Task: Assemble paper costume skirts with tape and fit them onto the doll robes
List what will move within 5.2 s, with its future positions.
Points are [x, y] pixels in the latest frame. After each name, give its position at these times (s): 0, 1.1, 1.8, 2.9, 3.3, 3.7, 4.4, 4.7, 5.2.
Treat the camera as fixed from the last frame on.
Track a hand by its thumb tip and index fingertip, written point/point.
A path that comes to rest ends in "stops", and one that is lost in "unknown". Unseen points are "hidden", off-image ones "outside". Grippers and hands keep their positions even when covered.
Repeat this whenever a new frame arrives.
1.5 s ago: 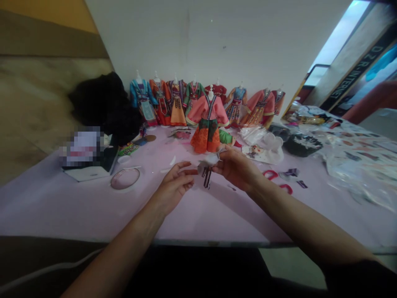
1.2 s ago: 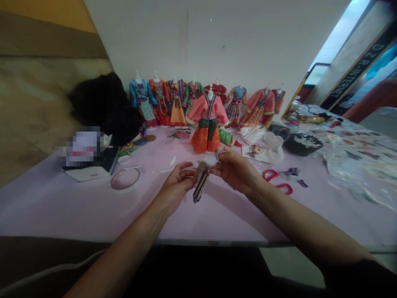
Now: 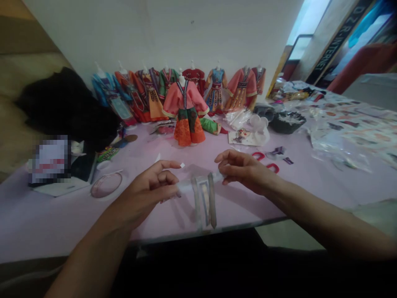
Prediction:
red patterned paper strip: hidden hidden [192, 173] [187, 181] [189, 182] [189, 181] [190, 181] [195, 181] [191, 172]
left hand: [181, 186]/[180, 167] [179, 165]/[182, 164] [177, 164]/[188, 164] [179, 167]/[190, 165] [183, 175]/[189, 164] [181, 173]/[191, 163] [178, 164]/[185, 162] [181, 167]/[188, 163] [196, 175]/[185, 162]
right hand: [220, 171]/[218, 162] [214, 157]/[209, 153] [198, 172]/[198, 170] [192, 180]/[192, 182] [190, 185]/[193, 181] [190, 184]/[195, 182] [193, 180]/[199, 180] [193, 186]/[195, 185] [201, 172]/[203, 172]

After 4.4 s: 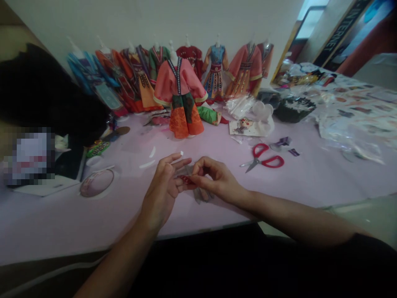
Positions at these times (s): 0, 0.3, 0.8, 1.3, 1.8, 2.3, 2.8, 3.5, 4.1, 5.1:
paper skirt belt with hanging strips: [202, 194] [202, 194] [202, 194] [202, 194] [202, 194] [202, 194] [202, 194] [195, 171] [199, 172] [198, 175]
red patterned paper strip: [186, 180] [193, 179] [187, 169] [198, 174] [202, 179] [201, 189] [198, 179] [202, 163] [204, 158] hidden
left hand: [171, 160]/[181, 157] [175, 165]/[184, 158] [193, 172]/[181, 157] [194, 185]/[198, 166] [190, 181]/[194, 161] [190, 185]/[196, 161] [191, 184]/[191, 160] [201, 190]/[210, 177] [198, 184]/[201, 170] [197, 183]/[198, 171]
right hand: [189, 178]/[197, 177] [190, 184]/[192, 183] [199, 168]/[201, 168] [201, 175]/[202, 171] [202, 170]/[201, 173] [200, 188]/[202, 181] [204, 176]/[206, 177] [204, 163]/[207, 162] [207, 155]/[208, 155] [200, 163]/[205, 162]

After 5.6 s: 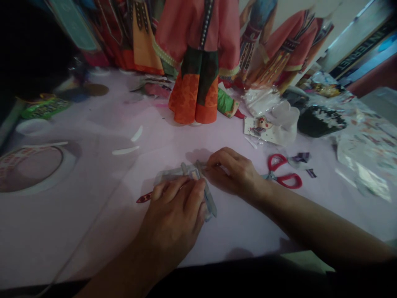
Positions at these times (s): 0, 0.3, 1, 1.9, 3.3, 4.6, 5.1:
paper skirt belt with hanging strips: [201, 184] [200, 178] [196, 175] [194, 175] [197, 175] [200, 179] [200, 179]
right hand: [212, 168]/[211, 171] [211, 171]/[209, 176] [211, 176]/[209, 180] [211, 177]/[208, 182] [212, 168]/[212, 171] [213, 172]/[213, 174] [212, 176]/[210, 181]

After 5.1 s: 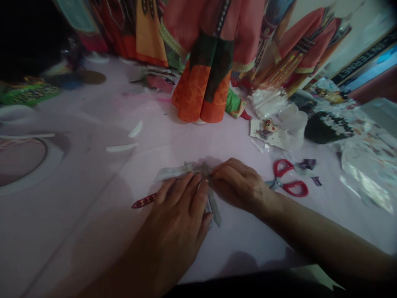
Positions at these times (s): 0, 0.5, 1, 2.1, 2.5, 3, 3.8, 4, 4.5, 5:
right hand: [217, 181]/[215, 186] [220, 174]/[220, 177] [217, 179]/[216, 181] [220, 173]/[219, 179] [217, 177]/[216, 182] [217, 178]/[213, 184] [217, 175]/[217, 181] [217, 176]/[215, 183] [218, 178]/[214, 184] [218, 175]/[215, 181]

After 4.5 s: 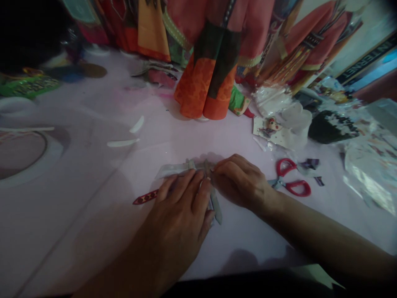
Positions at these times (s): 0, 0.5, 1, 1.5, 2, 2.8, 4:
right hand: [220, 175]/[216, 181] [220, 173]/[218, 178] [221, 168]/[220, 173] [224, 166]/[222, 172] [220, 173]/[219, 181] [217, 177]/[217, 185] [225, 182]/[216, 178]

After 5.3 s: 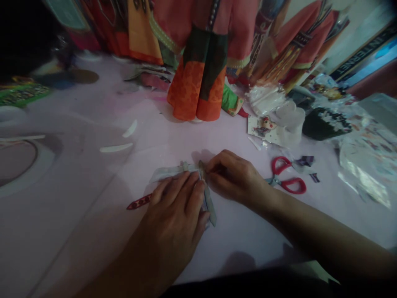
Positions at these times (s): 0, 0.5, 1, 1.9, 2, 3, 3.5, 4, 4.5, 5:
red patterned paper strip: hidden hidden [210, 169] hidden hidden hidden hidden [208, 175] [210, 184] [213, 181]
right hand: [214, 176]/[209, 174] [215, 170]/[210, 173] [216, 168]/[214, 171] [212, 170]/[214, 174] [214, 169]/[216, 173] [215, 171]/[217, 175] [211, 173]/[214, 178] [209, 187]/[210, 175] [211, 172]/[207, 170] [218, 169]/[209, 168]

